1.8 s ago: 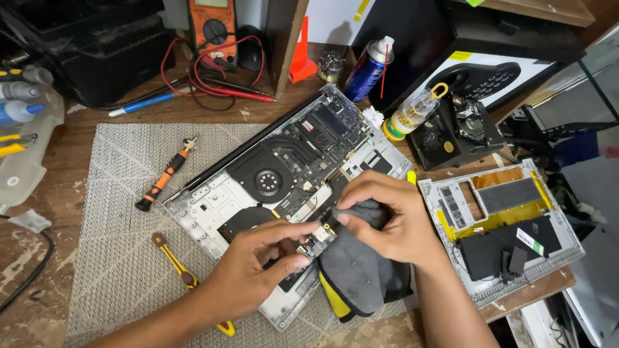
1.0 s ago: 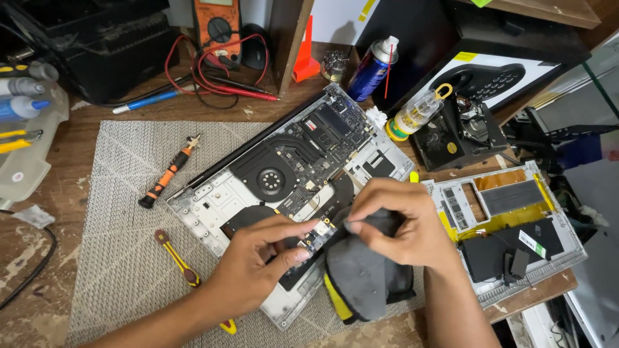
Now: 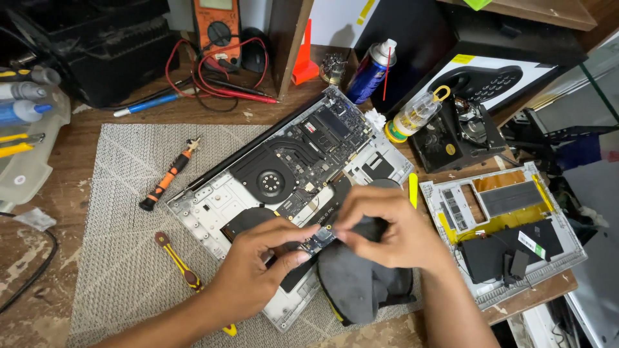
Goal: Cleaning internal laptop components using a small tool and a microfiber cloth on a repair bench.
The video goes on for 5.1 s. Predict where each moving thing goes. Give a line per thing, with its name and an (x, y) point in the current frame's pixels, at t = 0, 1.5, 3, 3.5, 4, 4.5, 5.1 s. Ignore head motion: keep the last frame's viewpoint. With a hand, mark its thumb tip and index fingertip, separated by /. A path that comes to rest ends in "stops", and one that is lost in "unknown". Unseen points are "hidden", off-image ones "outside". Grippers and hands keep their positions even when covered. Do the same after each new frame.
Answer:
small circuit board: (314, 242) (285, 259) (244, 203) (199, 197) (212, 202) stops
left hand: (305, 257)/(319, 225) (302, 256)/(297, 250) (262, 212)/(254, 206) (204, 207)/(202, 189) (204, 210)/(203, 188) (204, 214)/(197, 188) (204, 212)/(197, 190)
right hand: (338, 238)/(340, 239) (365, 259)/(353, 234) outside (225, 211)/(216, 191) (240, 212)/(239, 192) (239, 211)/(235, 186) (241, 210)/(239, 186)

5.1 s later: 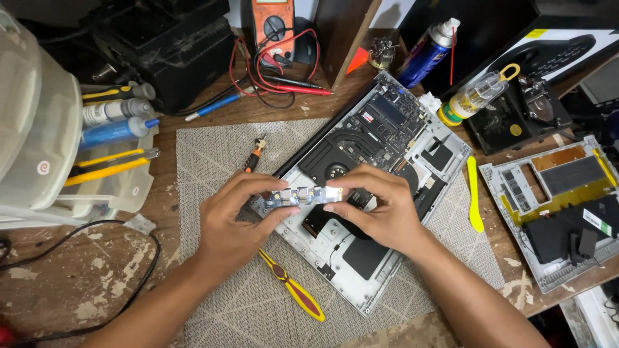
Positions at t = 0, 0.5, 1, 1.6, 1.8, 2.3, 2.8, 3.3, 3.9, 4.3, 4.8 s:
small circuit board: (300, 197) (297, 198) (287, 223) (285, 225) (289, 225) (290, 226) (288, 226) (291, 228) (288, 227) (285, 226) (286, 231)
left hand: (290, 208)/(285, 189) (288, 203)/(289, 191) (267, 205)/(276, 210) (270, 205)/(271, 215) (274, 209)/(271, 219) (279, 209)/(272, 219) (273, 207)/(269, 218) (266, 214)/(282, 216) (266, 216)/(292, 200) (261, 202)/(277, 194) (274, 216)/(278, 211)
right hand: (327, 205)/(327, 183) (333, 213)/(329, 197) (306, 253)/(296, 231) (320, 242)/(296, 212) (318, 234)/(304, 227) (312, 240)/(296, 232) (309, 248)/(294, 225) (312, 248)/(295, 221) (312, 247)/(298, 234) (311, 248)/(300, 235) (312, 247)/(296, 239)

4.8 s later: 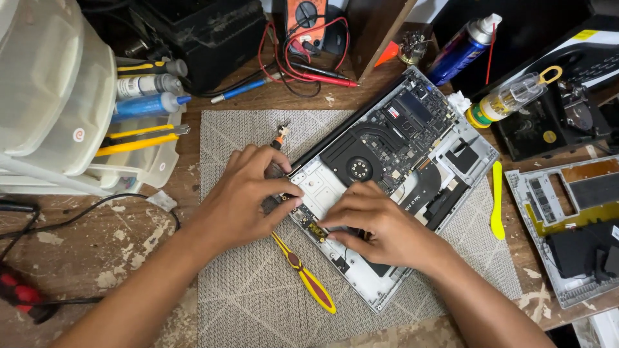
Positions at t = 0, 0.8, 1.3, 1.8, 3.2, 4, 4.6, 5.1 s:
small circuit board: (305, 220) (305, 221) (305, 220) (304, 220) (311, 225) (315, 230) stops
yellow and maroon toothbrush: (299, 268) (299, 268) (299, 268) (299, 268) (299, 268) (299, 268) (292, 287) (366, 254)
left hand: (293, 204)/(298, 200) (293, 211)/(300, 206) (294, 213)/(303, 207) (296, 215)/(304, 207) (299, 223)/(319, 218) (291, 236)/(322, 216) (278, 221)/(306, 226) (292, 225)/(325, 216)
right hand: (330, 239)/(315, 230) (329, 239)/(317, 234) (329, 236)/(316, 230) (328, 238)/(321, 237) (346, 235)/(325, 214) (349, 233)/(330, 213) (297, 297)/(282, 278) (371, 263)/(326, 233)

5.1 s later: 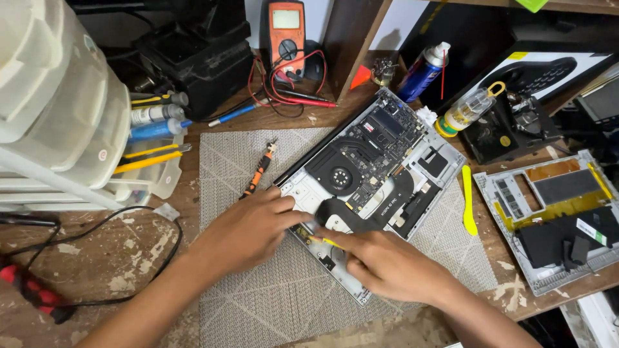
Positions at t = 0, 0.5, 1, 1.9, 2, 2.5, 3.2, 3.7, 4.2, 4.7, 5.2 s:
yellow and maroon toothbrush: (348, 250) (343, 243) (341, 248) (336, 248) (338, 250) (340, 252) (349, 252) (353, 260) (337, 253) (339, 252) (382, 258)
left hand: (282, 228)/(311, 219) (287, 234)/(301, 223) (297, 240)/(288, 230) (294, 240)/(293, 222) (295, 241)/(294, 221) (293, 246)/(295, 216) (302, 253)/(302, 220) (304, 246)/(303, 226) (304, 247)/(300, 218) (302, 248)/(300, 220) (303, 247)/(296, 228)
right hand: (350, 256)/(311, 232) (333, 236)/(311, 216) (328, 243)/(317, 238) (322, 251)/(324, 251) (326, 256)/(326, 255) (322, 255)/(323, 255) (334, 254)/(332, 257) (333, 249)/(328, 246) (319, 241)/(313, 240) (320, 245)/(317, 245) (357, 246)/(350, 246)

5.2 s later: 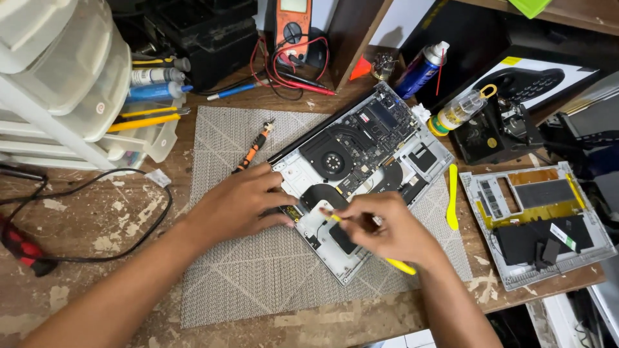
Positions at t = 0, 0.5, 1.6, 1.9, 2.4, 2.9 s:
yellow and maroon toothbrush: (367, 241) (358, 191) (323, 172) stops
left hand: (291, 225)/(285, 207) (290, 225)/(284, 199) (292, 226)/(286, 190) stops
right hand: (344, 226)/(337, 225) (338, 184)/(326, 177) (319, 186)/(296, 193) stops

